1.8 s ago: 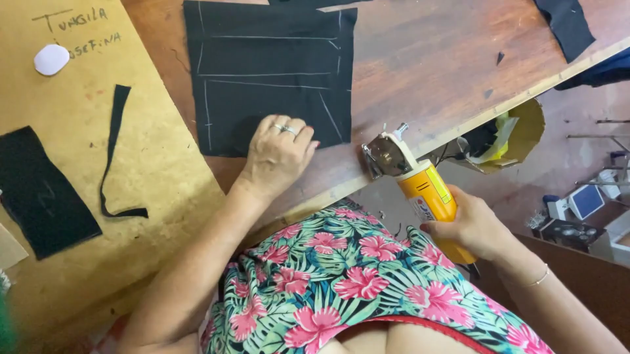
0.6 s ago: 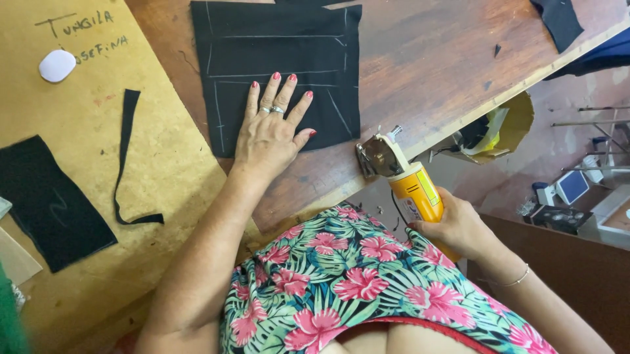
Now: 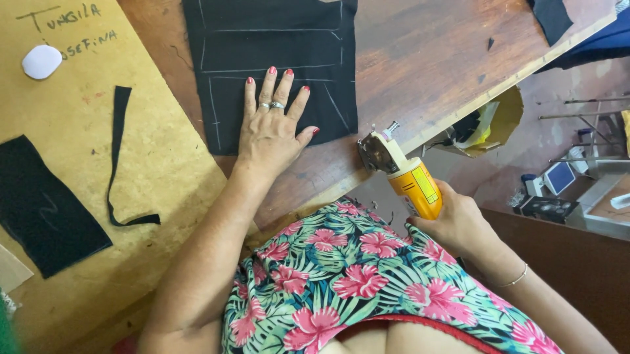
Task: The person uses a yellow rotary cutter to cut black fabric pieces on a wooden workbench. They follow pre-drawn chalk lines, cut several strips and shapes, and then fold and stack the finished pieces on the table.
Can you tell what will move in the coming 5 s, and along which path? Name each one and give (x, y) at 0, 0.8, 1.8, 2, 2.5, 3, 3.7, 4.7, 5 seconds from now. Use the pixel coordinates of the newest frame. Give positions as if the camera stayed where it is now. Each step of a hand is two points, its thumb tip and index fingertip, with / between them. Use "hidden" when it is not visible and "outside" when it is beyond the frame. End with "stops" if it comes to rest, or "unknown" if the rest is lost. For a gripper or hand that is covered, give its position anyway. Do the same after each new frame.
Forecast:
yellow electric rotary cutter: (408, 181) (395, 172) (383, 151) (381, 143) (370, 123) (366, 110) (373, 139) (364, 127) (362, 124)
chalk-marked black fabric: (273, 67) (271, 66) (268, 67) (268, 67) (266, 66) (267, 66) (264, 72) (261, 84) (260, 78)
left hand: (315, 130)/(307, 90) (315, 130)/(304, 87) (313, 131)/(292, 85) (311, 132)/(290, 85) (310, 134)/(281, 89) (310, 132)/(281, 97) (289, 152)/(271, 86) (300, 151)/(237, 91) (301, 152)/(237, 91)
right hand: (408, 221)/(426, 185) (393, 213)/(411, 179) (380, 189)/(398, 155) (378, 182)/(394, 149) (361, 164)/(382, 137) (360, 149)/(380, 124) (377, 182)/(388, 148) (380, 164)/(384, 126) (375, 163)/(381, 126)

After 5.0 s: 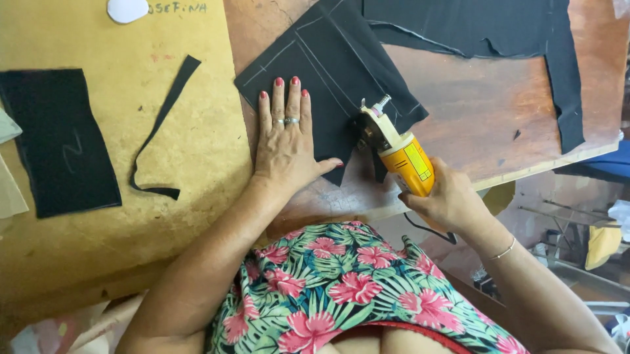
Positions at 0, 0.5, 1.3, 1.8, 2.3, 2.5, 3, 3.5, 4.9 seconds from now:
yellow electric rotary cutter: (403, 160) (395, 144) (376, 105) (352, 66) (417, 67) (454, 124) (437, 190) (410, 189) (387, 192)
chalk-marked black fabric: (332, 87) (334, 84) (325, 86) (322, 86) (340, 80) (354, 74) (372, 71) stops
tapered black fabric panel: hidden hidden hidden hidden hidden hidden (294, 135) (266, 137) (265, 136)
left hand: (339, 165)/(306, 90) (341, 162)/(307, 88) (340, 159)/(309, 89) (342, 159)/(310, 89) (312, 170)/(322, 120) (348, 183)/(349, 178) (261, 187)/(247, 176) (305, 163)/(303, 165) (321, 154)/(325, 153)
right hand: (403, 198)/(417, 168) (392, 183)/(408, 154) (375, 151)/(393, 116) (350, 111)/(373, 76) (403, 113)/(402, 90) (441, 161)/(439, 141) (428, 224)/(428, 199) (406, 224)/(417, 199) (383, 237)/(404, 196)

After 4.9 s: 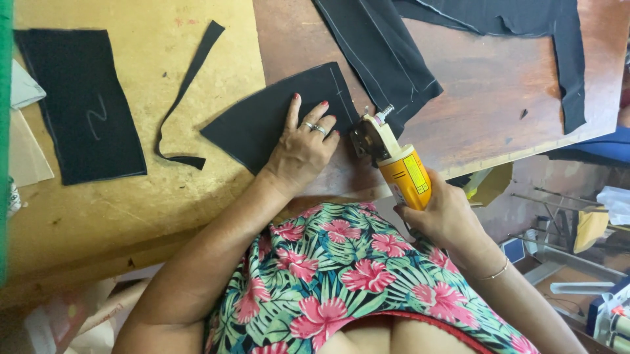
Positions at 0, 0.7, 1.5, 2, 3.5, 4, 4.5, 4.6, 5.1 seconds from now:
yellow electric rotary cutter: (400, 171) (392, 154) (383, 124) (374, 82) (384, 173) (381, 164) (391, 174) (400, 180) (440, 192)
tapered black fabric panel: (276, 118) (273, 115) (270, 113) (267, 115) (280, 85) (264, 91) (264, 90) (266, 87) (257, 110)
left hand: (333, 135)/(337, 134) (331, 135)/(333, 135) (329, 135)/(330, 139) (320, 142)/(321, 146) (309, 146)/(308, 152) (305, 149)/(308, 154) (307, 151)/(302, 156) (306, 139)/(302, 143) (273, 93)/(267, 84)
right hand: (397, 214)/(416, 174) (387, 195)/(404, 162) (374, 165)/(396, 137) (362, 124)/(385, 95) (387, 216)/(394, 172) (385, 206)/(393, 162) (394, 217)/(398, 180) (402, 225)/(405, 189) (428, 227)/(436, 205)

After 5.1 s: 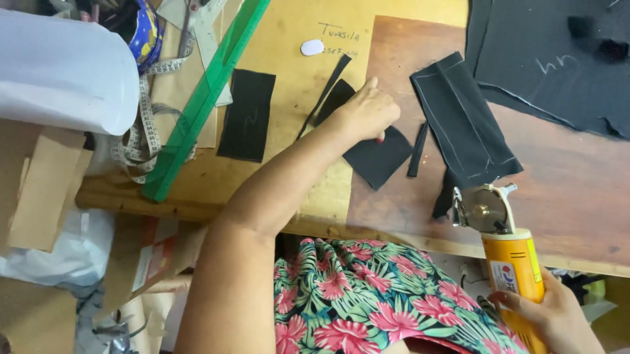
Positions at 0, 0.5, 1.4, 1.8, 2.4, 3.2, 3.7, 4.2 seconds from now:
yellow electric rotary cutter: (510, 264) (513, 283) (506, 260) (506, 261) (496, 275) (487, 268) (480, 264) (484, 249)
chalk-marked black fabric: (463, 123) (463, 123) (427, 94) (412, 118) (433, 128) (444, 144) (444, 139) (442, 136)
tapered black fabric panel: (366, 138) (249, 83) (250, 101) stops
left hand: (377, 136)/(375, 127) (254, 76)/(224, 39) (431, 188)/(441, 153) (414, 196)/(400, 176) (438, 212)/(466, 180) (432, 187)/(441, 141) (433, 194)/(447, 144) (432, 194)/(445, 144)
right hand: (488, 292)/(502, 277) (497, 310)/(505, 291) (490, 293)/(507, 270) (492, 294)/(506, 269) (483, 308)/(496, 286) (476, 302)/(495, 278) (463, 293)/(497, 274) (466, 275)/(491, 260)

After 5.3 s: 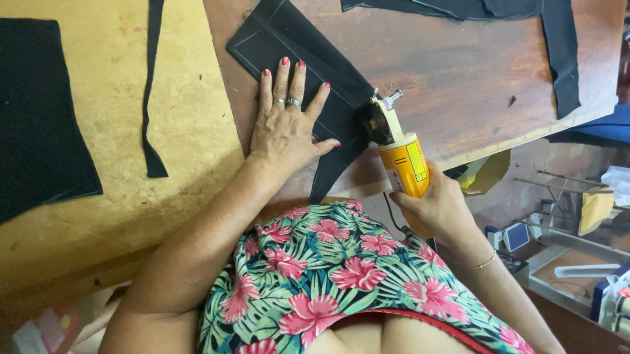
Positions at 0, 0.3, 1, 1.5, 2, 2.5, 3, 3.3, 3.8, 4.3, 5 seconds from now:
yellow electric rotary cutter: (402, 161) (401, 156) (400, 143) (396, 136) (388, 125) (379, 112) (365, 94) (356, 86) (341, 73) (311, 44) (473, 131)
chalk-marked black fabric: (311, 77) (314, 76) (314, 80) (311, 81) (312, 86) (313, 86) (311, 90) (310, 92) (312, 97) (312, 102) (324, 95)
left hand: (338, 143)/(329, 83) (339, 145)/(309, 73) (341, 147)/(305, 73) (342, 149)/(300, 74) (337, 150)/(296, 76) (338, 150)/(295, 77) (338, 149)/(292, 75) (338, 150)/(291, 74) (338, 152)/(291, 77) (336, 157)/(295, 83) (291, 68)/(255, 22)
right hand: (390, 194)/(413, 167) (393, 190)/(414, 162) (398, 182)/(415, 149) (396, 175)/(413, 138) (389, 168)/(403, 131) (382, 159)/(395, 117) (370, 145)/(383, 98) (365, 135)/(375, 89) (348, 124)/(363, 73) (315, 92)/(334, 51) (464, 161)/(458, 147)

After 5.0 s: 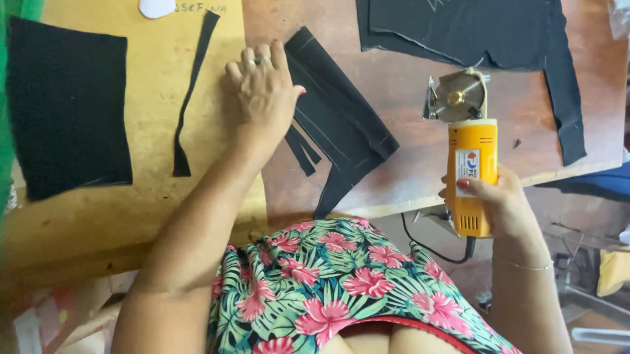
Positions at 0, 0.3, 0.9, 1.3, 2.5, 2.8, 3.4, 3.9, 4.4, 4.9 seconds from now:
yellow electric rotary cutter: (470, 155) (439, 186) (414, 190) (409, 194) (416, 192) (427, 201) (417, 194) (408, 219) (403, 208) (397, 157)
chalk-marked black fabric: (333, 113) (303, 134) (263, 125) (257, 113) (273, 158) (280, 157) (265, 157) (291, 167) (287, 175) (272, 158)
left hand: (305, 87)/(278, 44) (268, 106)/(250, 95) (302, 151)/(303, 149) (273, 94)/(274, 99) (336, 142)/(337, 149) (335, 151)/(347, 138) (318, 148)/(326, 138) (348, 162)/(364, 146) (349, 157)/(361, 146) (337, 124)/(342, 114)
right hand: (460, 182)/(456, 170) (435, 208)/(433, 197) (408, 225)/(415, 198) (401, 232)/(409, 205) (408, 223)/(426, 198) (420, 231)/(439, 205) (408, 226)/(428, 200) (392, 257)/(418, 227) (390, 244)/(415, 215) (389, 196)/(411, 162)

